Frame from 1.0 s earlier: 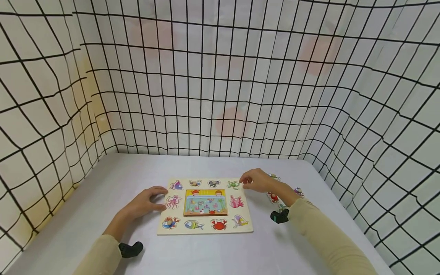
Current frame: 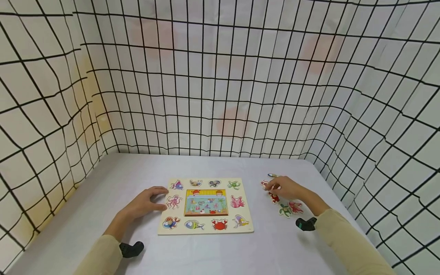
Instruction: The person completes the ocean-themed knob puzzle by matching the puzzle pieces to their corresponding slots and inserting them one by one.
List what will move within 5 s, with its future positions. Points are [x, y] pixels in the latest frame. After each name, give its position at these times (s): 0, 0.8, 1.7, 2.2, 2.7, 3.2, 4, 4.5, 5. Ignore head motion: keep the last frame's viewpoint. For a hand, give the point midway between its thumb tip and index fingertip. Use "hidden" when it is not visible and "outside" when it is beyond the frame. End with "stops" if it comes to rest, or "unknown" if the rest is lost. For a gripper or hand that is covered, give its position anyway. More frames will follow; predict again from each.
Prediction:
red crab puzzle piece: [274, 198] [275, 198] [264, 192] [258, 192] [251, 194] [242, 199] [231, 205] [222, 213] [218, 224]
right hand: [271, 191] [275, 196] [266, 191] [260, 192] [253, 194] [244, 199] [233, 206] [225, 213] [220, 225]

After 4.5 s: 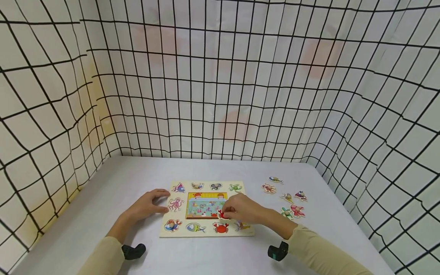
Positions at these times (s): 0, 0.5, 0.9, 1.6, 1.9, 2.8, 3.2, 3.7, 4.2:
red crab puzzle piece: [223, 215] [219, 227] stops
right hand: [226, 215] [221, 227] [221, 228] [228, 225] [239, 218] [269, 203] [281, 203] [285, 212] [286, 212]

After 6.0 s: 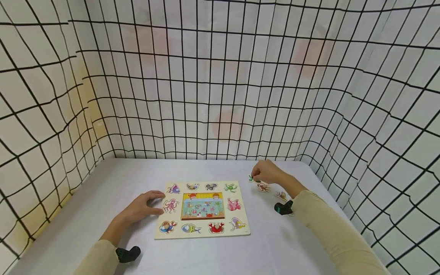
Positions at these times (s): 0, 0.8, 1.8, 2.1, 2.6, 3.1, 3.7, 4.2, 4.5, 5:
green turtle puzzle piece: [254, 179] [243, 179] [232, 183] [231, 185] stops
right hand: [255, 179] [245, 178] [235, 181] [234, 183] [232, 185] [231, 187] [232, 186] [236, 183] [239, 181] [247, 180]

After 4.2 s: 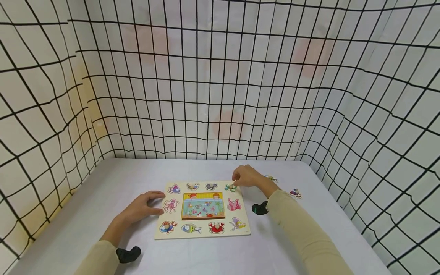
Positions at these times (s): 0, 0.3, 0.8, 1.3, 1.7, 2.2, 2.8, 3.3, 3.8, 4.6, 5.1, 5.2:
pink octopus puzzle piece: [263, 187] [263, 187] [263, 187] [263, 187] [263, 187] [264, 187] [263, 186] [264, 185] [259, 183] [247, 183] [242, 183] [240, 183]
right hand: [236, 183] [240, 181] [247, 180] [256, 180] [265, 181] [267, 187] [265, 186] [265, 183] [261, 182] [248, 182] [242, 183] [242, 183]

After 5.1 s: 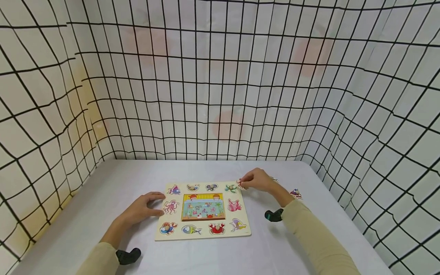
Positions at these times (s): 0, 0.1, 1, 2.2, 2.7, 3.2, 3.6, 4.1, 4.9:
pink octopus puzzle piece: [242, 183] [241, 183] [227, 186] [205, 192] [192, 197] [182, 202] [175, 203] [169, 208] [170, 209]
right hand: [243, 183] [242, 183] [228, 186] [207, 191] [196, 196] [184, 200] [178, 203] [172, 206] [172, 208]

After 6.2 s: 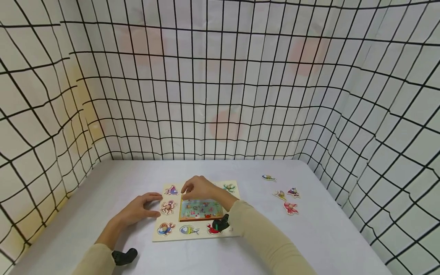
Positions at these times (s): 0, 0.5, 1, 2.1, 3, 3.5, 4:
right hand: [185, 196] [194, 192] [206, 187] [238, 178] [264, 172] [268, 174] [269, 176]

